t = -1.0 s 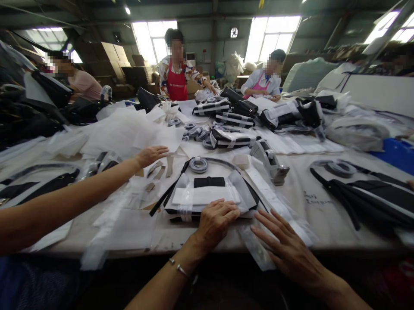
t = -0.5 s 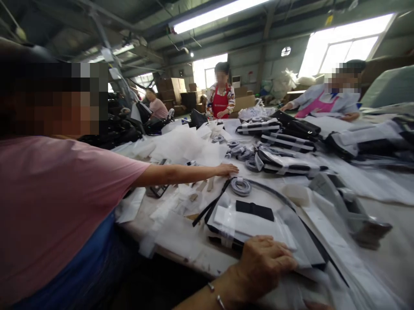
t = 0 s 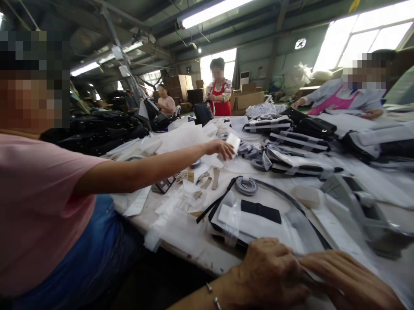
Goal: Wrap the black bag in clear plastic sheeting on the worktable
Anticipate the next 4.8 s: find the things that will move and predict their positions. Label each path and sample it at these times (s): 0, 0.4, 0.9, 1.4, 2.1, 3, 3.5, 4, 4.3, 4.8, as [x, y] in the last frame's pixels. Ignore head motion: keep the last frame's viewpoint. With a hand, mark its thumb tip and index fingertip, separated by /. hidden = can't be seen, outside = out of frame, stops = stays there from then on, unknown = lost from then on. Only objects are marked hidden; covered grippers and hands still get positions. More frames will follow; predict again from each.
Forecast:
black handbag with white padding: [262, 226] [254, 223] stops
clear plastic strip: [309, 274] [300, 254] [291, 250] [289, 236] [293, 237] [289, 234] [289, 237] [288, 233] [285, 238] [294, 246]
left hand: [307, 287]/[294, 270] [288, 252]/[291, 259] [302, 270]/[299, 265] [304, 276]/[302, 253] [296, 268]/[303, 250] [297, 268]/[304, 251] [296, 270]/[302, 252] [297, 270]/[303, 253] [299, 273]/[301, 257] [248, 210]/[246, 199]
right hand: [312, 267]/[296, 259] [291, 233]/[292, 240] [285, 236]/[286, 236] [288, 218]/[288, 209] [376, 209]/[380, 218] [341, 242]/[343, 248] [284, 239]/[287, 229] [275, 204]/[268, 192] [255, 205]/[250, 193] [261, 207]/[258, 201]

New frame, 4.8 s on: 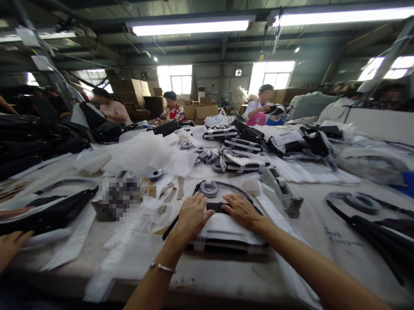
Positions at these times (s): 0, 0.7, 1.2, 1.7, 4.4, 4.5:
black handbag with white padding: [221, 224] [222, 236] [233, 233] [238, 250] [209, 258] [209, 258]
small brown hang tag: hidden hidden hidden hidden [145, 200] [135, 220]
left hand: [214, 213]/[211, 203] [203, 215]/[202, 209] [200, 209]/[195, 206] [205, 232]/[207, 231] [148, 173]/[147, 177] [155, 180]/[155, 183]
right hand: [224, 207]/[222, 202] [252, 206]/[252, 205] [254, 245]/[244, 259] [251, 238]/[244, 246] unknown

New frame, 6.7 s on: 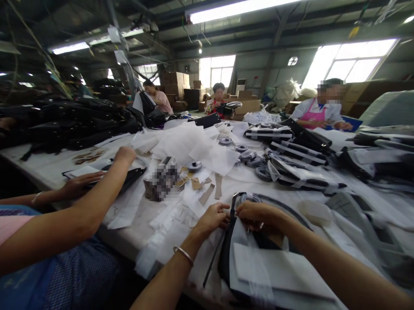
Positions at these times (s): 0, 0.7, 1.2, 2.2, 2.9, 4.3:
small brown hang tag: [276, 239] [255, 231] [251, 229] hidden hidden hidden
left hand: [231, 215]/[231, 209] [227, 217]/[229, 220] [228, 209]/[224, 216] [225, 207]/[225, 206] [226, 208]/[226, 205] [229, 223]/[230, 220]
right hand: [241, 223]/[239, 226] [240, 224]/[235, 224] [248, 223]/[236, 212] [227, 209]/[229, 204] [225, 212]/[230, 211] [231, 211]/[233, 213]

